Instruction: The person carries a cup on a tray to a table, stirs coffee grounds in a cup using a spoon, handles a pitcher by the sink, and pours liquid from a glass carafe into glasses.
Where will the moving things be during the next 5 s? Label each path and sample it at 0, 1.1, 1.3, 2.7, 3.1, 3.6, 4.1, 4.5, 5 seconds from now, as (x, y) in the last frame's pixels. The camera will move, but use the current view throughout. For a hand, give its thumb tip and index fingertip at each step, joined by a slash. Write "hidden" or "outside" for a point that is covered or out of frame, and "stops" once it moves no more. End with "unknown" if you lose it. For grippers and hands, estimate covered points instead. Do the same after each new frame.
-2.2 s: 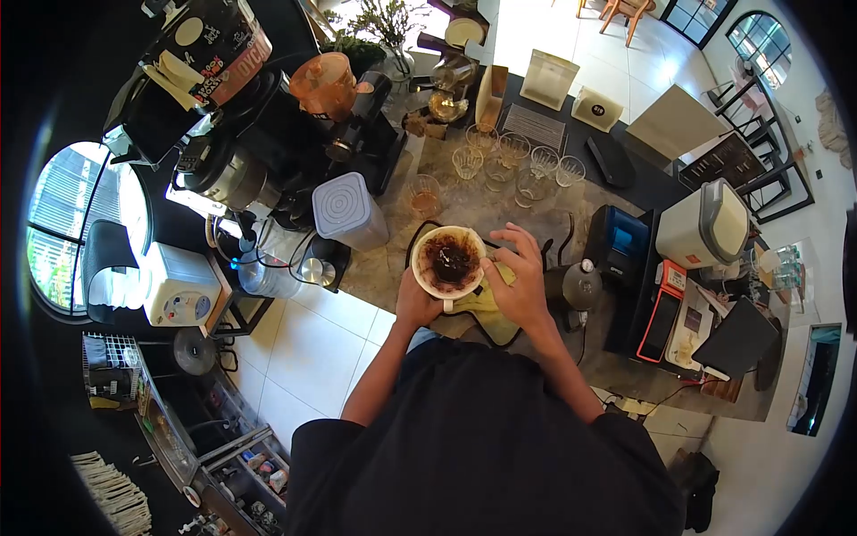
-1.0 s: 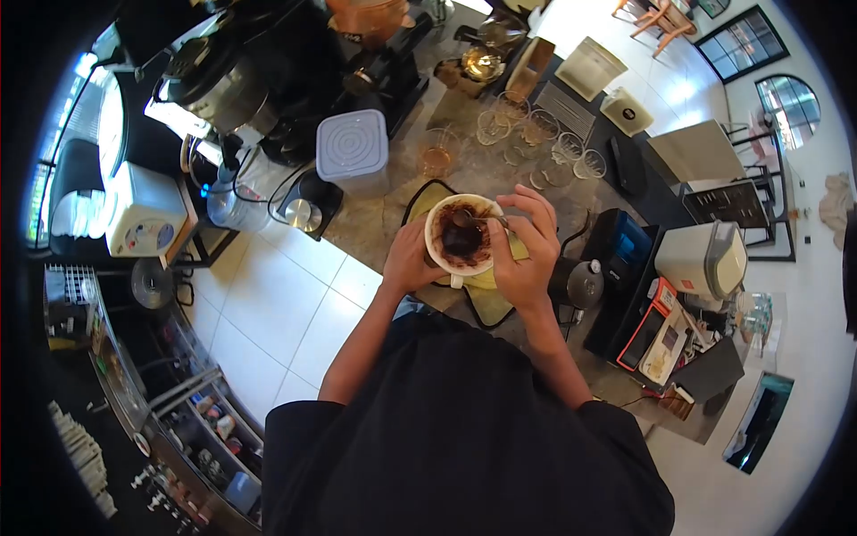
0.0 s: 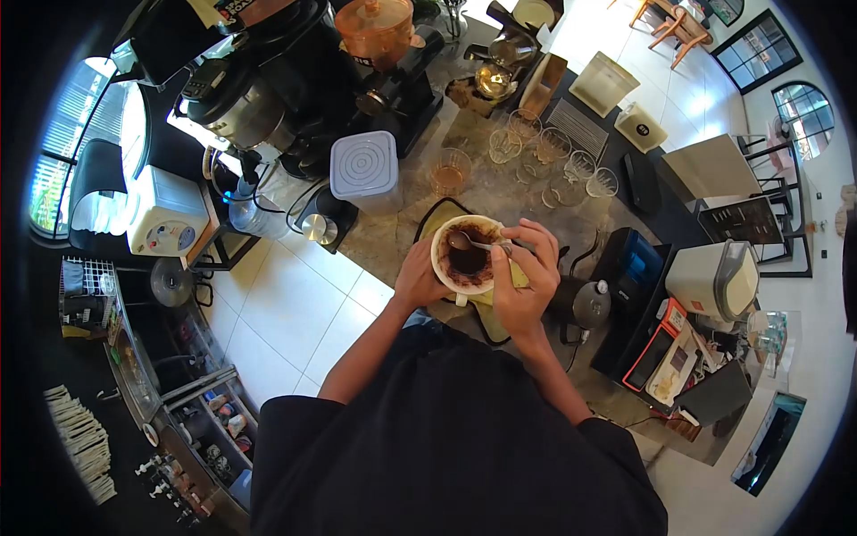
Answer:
metal spoon: (477, 245) (469, 255) (467, 260) (475, 236) (496, 257) (485, 258) (491, 267) (504, 270) (506, 271)
left hand: (463, 283)/(456, 237) (463, 270)/(457, 243) (465, 272)/(456, 242) (462, 282)/(456, 239) (463, 288)/(456, 234) (446, 275)/(461, 233) (450, 274)/(468, 255) stops
right hand: (497, 251)/(500, 247) (488, 263)/(490, 256) (488, 265)/(489, 261) (509, 237)/(513, 239) (503, 263)/(507, 259) (487, 270)/(493, 266) (494, 276)/(502, 275) (500, 276)/(506, 279) (501, 277)/(507, 281)

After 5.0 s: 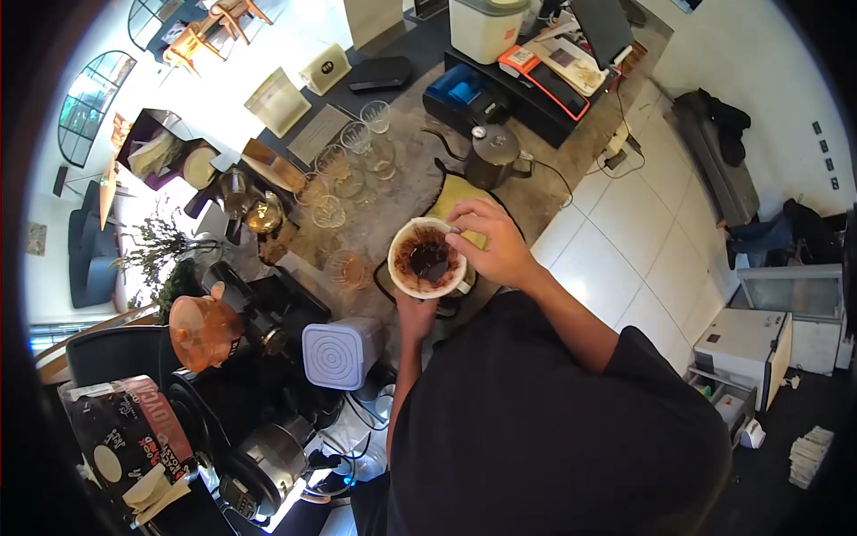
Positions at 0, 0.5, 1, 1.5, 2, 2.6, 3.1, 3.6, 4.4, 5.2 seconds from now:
metal spoon: (447, 236) (455, 243) (449, 242) (456, 237) (458, 218) (450, 223) (444, 226) (443, 215) (442, 223) (474, 231)
left hand: (440, 282)/(430, 261) (437, 283)/(428, 263) (426, 284)/(426, 274) (457, 287)/(434, 254) (445, 270)/(413, 244) (447, 270)/(411, 238) (445, 260)/(418, 240) (452, 266)/(420, 242) (451, 259)/(415, 233) (472, 261)/(438, 222)
right hand: (453, 241)/(457, 235) (464, 242)/(467, 234) (458, 255)/(458, 251) (456, 239)/(458, 229) (446, 238)/(455, 232) (444, 237)/(447, 229) (447, 233)/(452, 226) (444, 221)/(451, 217) (440, 233)/(451, 226) (455, 227)/(469, 231)

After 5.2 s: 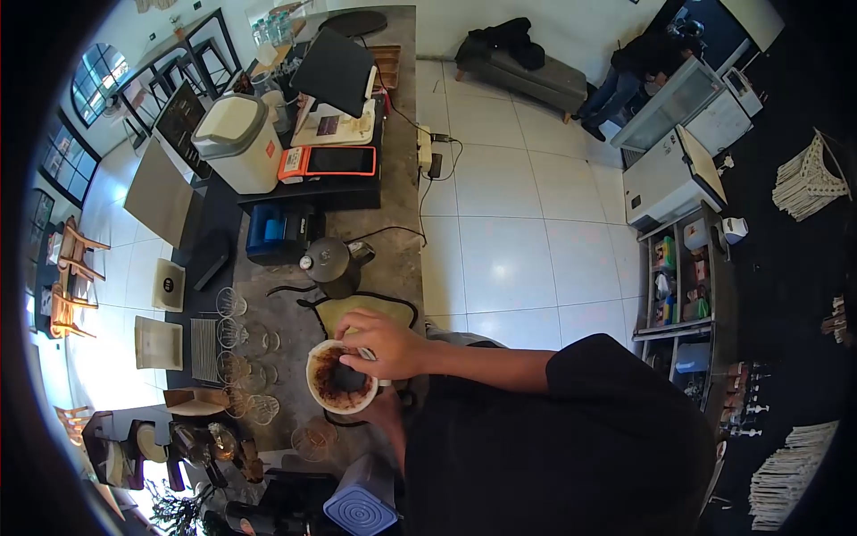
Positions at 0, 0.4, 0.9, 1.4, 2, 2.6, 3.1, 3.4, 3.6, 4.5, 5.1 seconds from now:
metal spoon: (362, 355) (359, 358) (349, 353) (353, 356) (352, 362) (358, 359) (360, 360) (359, 357) (355, 357) (337, 351) (333, 357)
left hand: (388, 360)/(339, 354) (393, 359)/(344, 356) (386, 370)/(347, 370) (387, 370)/(352, 368) (380, 368)/(348, 369) (379, 370)/(344, 372) (384, 371)/(341, 370) (387, 366)/(347, 365) (382, 363)/(331, 371) (385, 355)/(350, 374) (387, 357)/(358, 386)
right hand: (346, 365)/(358, 357) (351, 364)/(356, 357) (350, 364)/(351, 355) (351, 367)/(352, 359) (348, 369)/(348, 360) (346, 368)/(345, 359) (347, 370)/(346, 362) (346, 368)/(345, 358) (350, 366)/(349, 358) (340, 348)/(335, 344) (333, 357)/(327, 355)

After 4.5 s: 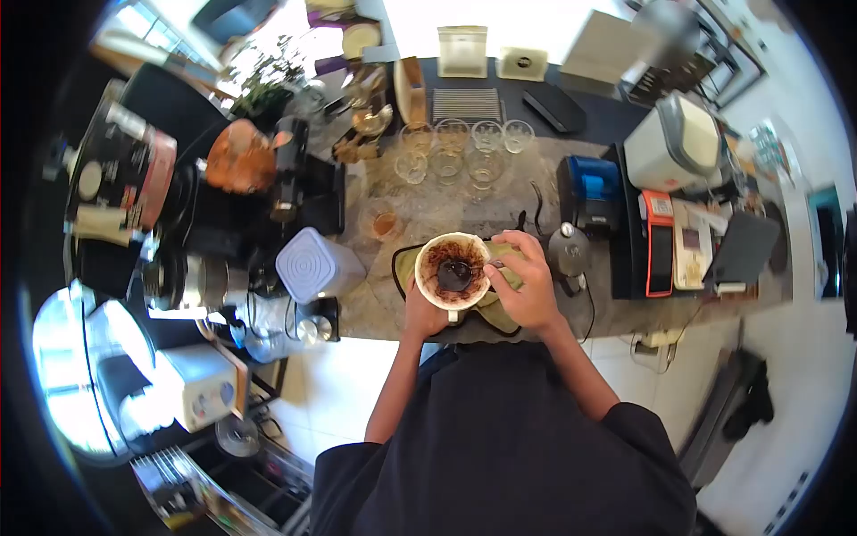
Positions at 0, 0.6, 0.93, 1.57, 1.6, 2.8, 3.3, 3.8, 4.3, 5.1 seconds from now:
white coffee dripper with filter and grounds: (454, 272) (454, 272) (454, 272) (454, 272) (454, 272) (454, 272) (454, 272) (454, 272) (454, 272) (433, 245)
metal spoon: (483, 267) (478, 258) (471, 252) (462, 248) (461, 247) (459, 245) (477, 260) (471, 255) (380, 180) (380, 180)
left hand: (472, 304)/(453, 266) (468, 304)/(439, 272) (471, 304)/(432, 270) (465, 301)/(431, 271) (465, 301)/(431, 271) (473, 299)/(440, 275) (478, 307)/(447, 275) (452, 305)/(421, 273) (464, 298)/(420, 272) (423, 305)/(410, 288)
right hand: (488, 273)/(492, 267) (479, 264)/(480, 258) (473, 263)/(478, 256) (464, 257)/(472, 251) (464, 258)/(471, 251) (460, 253)/(464, 248) (481, 266)/(481, 260) (473, 267)/(476, 260) (488, 309)/(483, 293) (466, 268)/(453, 271)

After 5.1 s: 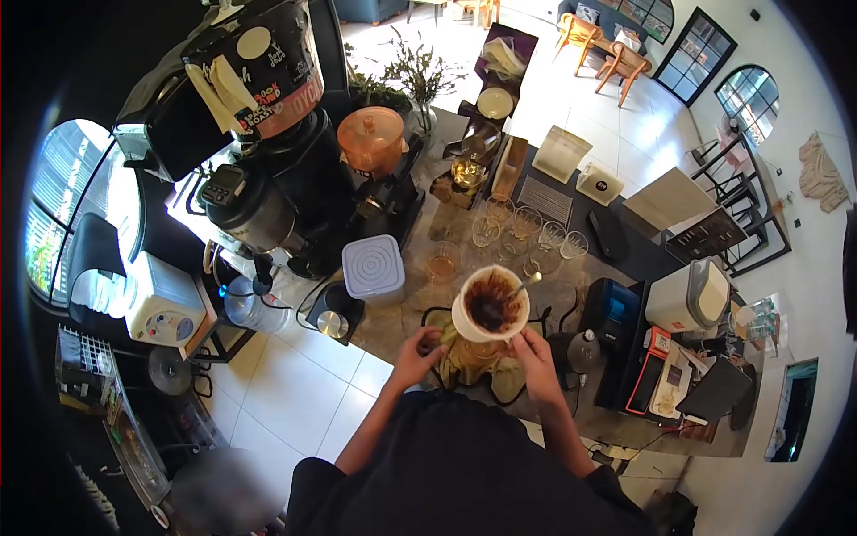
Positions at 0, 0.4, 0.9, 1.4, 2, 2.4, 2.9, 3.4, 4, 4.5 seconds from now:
white coffee dripper with filter and grounds: (491, 304) (447, 243) stops
glass coffee carafe: (471, 355) (471, 355) (482, 343) (489, 333) (530, 321) (564, 321) (579, 282) (592, 278) (593, 271) (595, 269)
left hand: (446, 350)/(439, 330) (436, 337)/(433, 317) (484, 363)/(498, 324) (490, 353)/(511, 309) (546, 351)/(554, 323) (564, 340)/(570, 319) (523, 344)/(540, 340) (533, 315)/(542, 298) (582, 308)/(569, 272) (583, 307)/(577, 273)
right hand: (513, 333)/(499, 332) (464, 268)/(454, 271) (507, 318)/(512, 312) (527, 330)/(517, 347) (581, 316)/(569, 324) (612, 309)/(600, 311) (624, 273)/(612, 280) (618, 268)/(614, 282) (608, 246)/(605, 264) (602, 236)/(605, 258)

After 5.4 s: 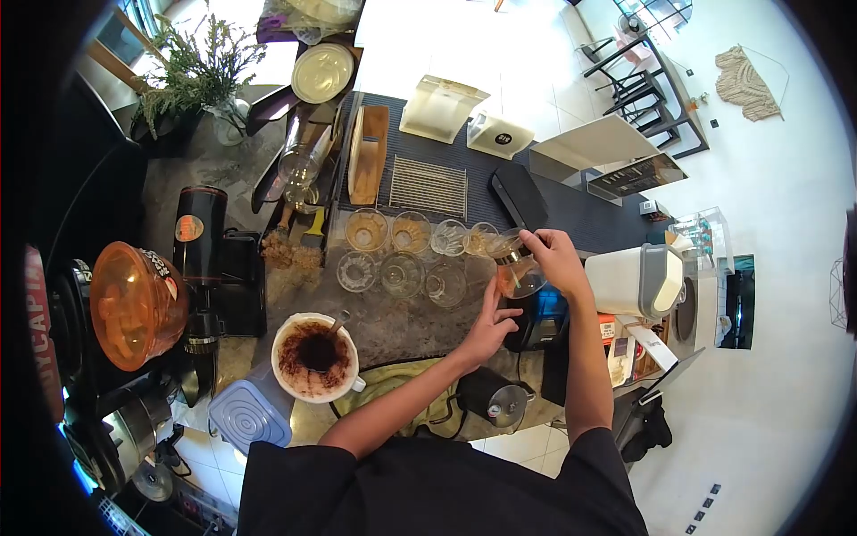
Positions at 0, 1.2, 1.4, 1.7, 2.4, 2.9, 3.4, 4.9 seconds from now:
glass coffee carafe: (517, 265) (496, 258) (494, 255) (494, 253) (492, 251) (492, 248) (497, 245) (455, 217)
left hand: (510, 325)/(496, 273) (500, 316)/(480, 266) (502, 313)/(480, 267) (504, 312)/(480, 268) (501, 310)/(477, 264) (494, 333)/(497, 312) (418, 345)/(421, 339) (423, 346)/(425, 338)
right hand: (521, 232)/(528, 253) (498, 234)/(510, 252) (486, 231)/(502, 242) (482, 226)/(500, 231) (476, 225)/(493, 232) (475, 220)/(491, 231) (497, 218)/(508, 235) (439, 244)/(443, 229)

